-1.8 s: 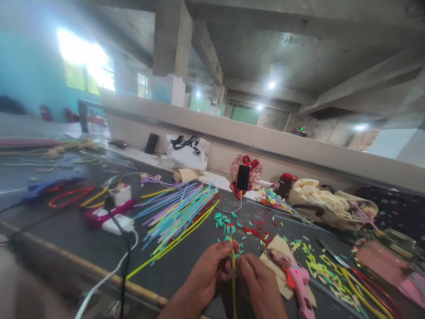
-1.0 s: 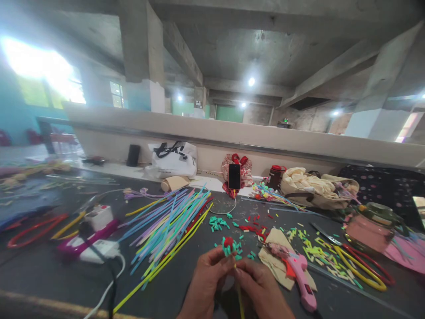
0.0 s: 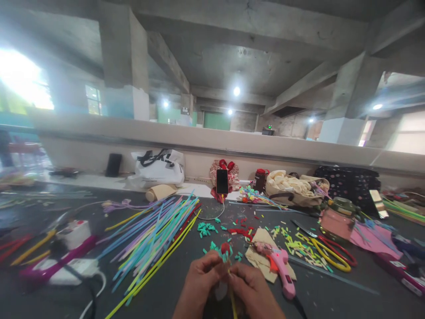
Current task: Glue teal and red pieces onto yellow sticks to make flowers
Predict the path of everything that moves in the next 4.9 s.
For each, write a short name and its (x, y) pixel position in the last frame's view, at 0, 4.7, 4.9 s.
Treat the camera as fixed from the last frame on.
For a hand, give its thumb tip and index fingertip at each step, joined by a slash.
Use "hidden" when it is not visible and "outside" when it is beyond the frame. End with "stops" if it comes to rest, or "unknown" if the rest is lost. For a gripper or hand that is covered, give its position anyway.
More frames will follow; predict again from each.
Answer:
yellow stem with teal and red flower: (230, 282) (231, 293) (231, 295)
right hand: (227, 275)/(223, 291) (254, 289)/(250, 284) (233, 270)/(235, 271)

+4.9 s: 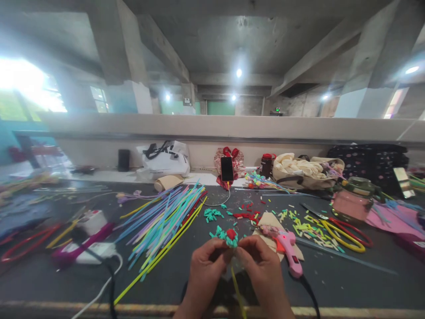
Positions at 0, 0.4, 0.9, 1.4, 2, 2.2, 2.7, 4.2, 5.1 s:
yellow stem with teal and red flower: (234, 275) (233, 275) (232, 274) (224, 259) (225, 257) (225, 257) (221, 254) (256, 282) (253, 276)
left hand: (231, 252)/(230, 257) (231, 252)/(230, 257) (231, 252)/(231, 258) (223, 242)/(225, 242) (224, 242)/(222, 244) (223, 241)/(223, 244) (217, 239)/(219, 243) (257, 262)/(258, 274) (249, 251)/(251, 266)
right hand: (235, 252)/(238, 253) (234, 250)/(236, 256) (232, 245)/(234, 252) (222, 265)/(221, 272) (225, 263)/(224, 271) (225, 263)/(223, 273) (222, 261)/(220, 272) (270, 285)/(267, 293) (259, 250)/(260, 263)

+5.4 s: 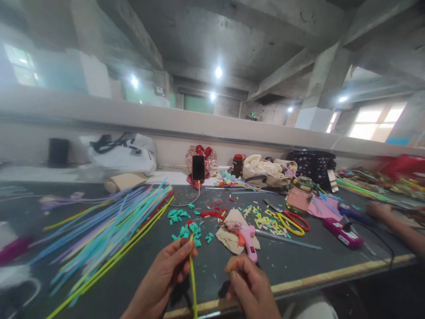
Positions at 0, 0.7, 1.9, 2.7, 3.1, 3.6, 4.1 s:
yellow stem with teal and red flower: (193, 270) (196, 273) (213, 275) (209, 280) (209, 277) (210, 272) (210, 271)
short yellow-green pipe cleaner piece: hidden hidden (215, 247) (219, 257) (217, 251) (217, 245) (218, 242)
left hand: (193, 243)/(193, 253) (201, 254)/(197, 262) (215, 248)/(213, 251) (215, 254)/(213, 261) (214, 251)/(211, 260) stops
right hand: (232, 272)/(227, 276) (257, 217)/(261, 221) (219, 250)/(217, 257) (221, 260)/(222, 265) (220, 248)/(223, 257) (217, 242)/(216, 246) (215, 244)/(217, 253)

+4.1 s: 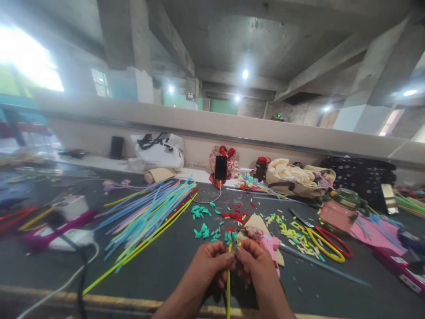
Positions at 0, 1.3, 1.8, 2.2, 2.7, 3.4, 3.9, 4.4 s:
left hand: (236, 255)/(230, 261) (230, 248)/(230, 253) (233, 251)/(236, 260) (233, 249)/(234, 260) (230, 247)/(231, 260) (229, 251)/(233, 253) (233, 257)/(234, 258) (229, 253)/(229, 264)
right hand: (235, 248)/(236, 258) (245, 254)/(244, 262) (241, 250)/(238, 254) (238, 248)/(236, 251) (235, 241)/(235, 251) (234, 253)/(233, 261) (232, 250)/(231, 259) (238, 253)/(234, 259)

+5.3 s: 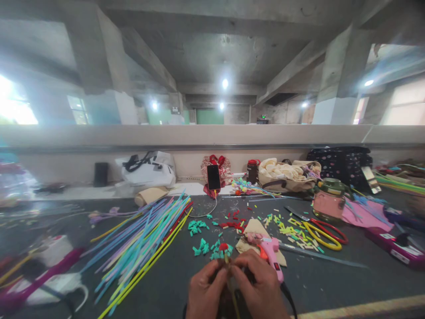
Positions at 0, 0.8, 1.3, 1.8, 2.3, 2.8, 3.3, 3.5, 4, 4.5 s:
yellow stem with teal and red flower: (230, 282) (231, 284) (232, 287) (232, 286) (233, 282) (229, 287) (226, 292) (224, 290) (208, 291) (207, 288)
left hand: (228, 269)/(230, 273) (228, 272)/(233, 277) (226, 274)/(235, 276) (224, 277)/(234, 285) (229, 268)/(235, 272) (228, 264)/(230, 268) (219, 259)/(223, 260) (217, 259)/(220, 260) (204, 260)/(208, 267) (204, 260)/(209, 270)
right hand: (236, 269)/(233, 274) (233, 266)/(232, 276) (234, 268)/(230, 273) (235, 269)/(232, 275) (258, 259)/(256, 257) (287, 233)/(284, 230) (290, 230)/(289, 228) (279, 233)/(276, 230) (232, 240)/(232, 245) (219, 235)/(220, 232)

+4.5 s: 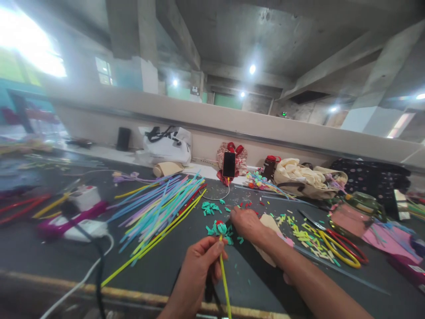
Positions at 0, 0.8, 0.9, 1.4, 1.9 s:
pink hot glue gun: (287, 241) (287, 241) (287, 241) (287, 241) (293, 232)
brown paper mat: (270, 226) (270, 226) (270, 226) (270, 226) (279, 242)
left hand: (221, 241)/(225, 252) (225, 244)/(225, 252) (226, 245)/(224, 253) (233, 248)/(228, 256) (225, 241)/(222, 253)
right hand: (231, 221)/(232, 219) (247, 245)/(239, 246) (266, 247)/(258, 248) (292, 247)/(292, 258) (291, 241)/(292, 252)

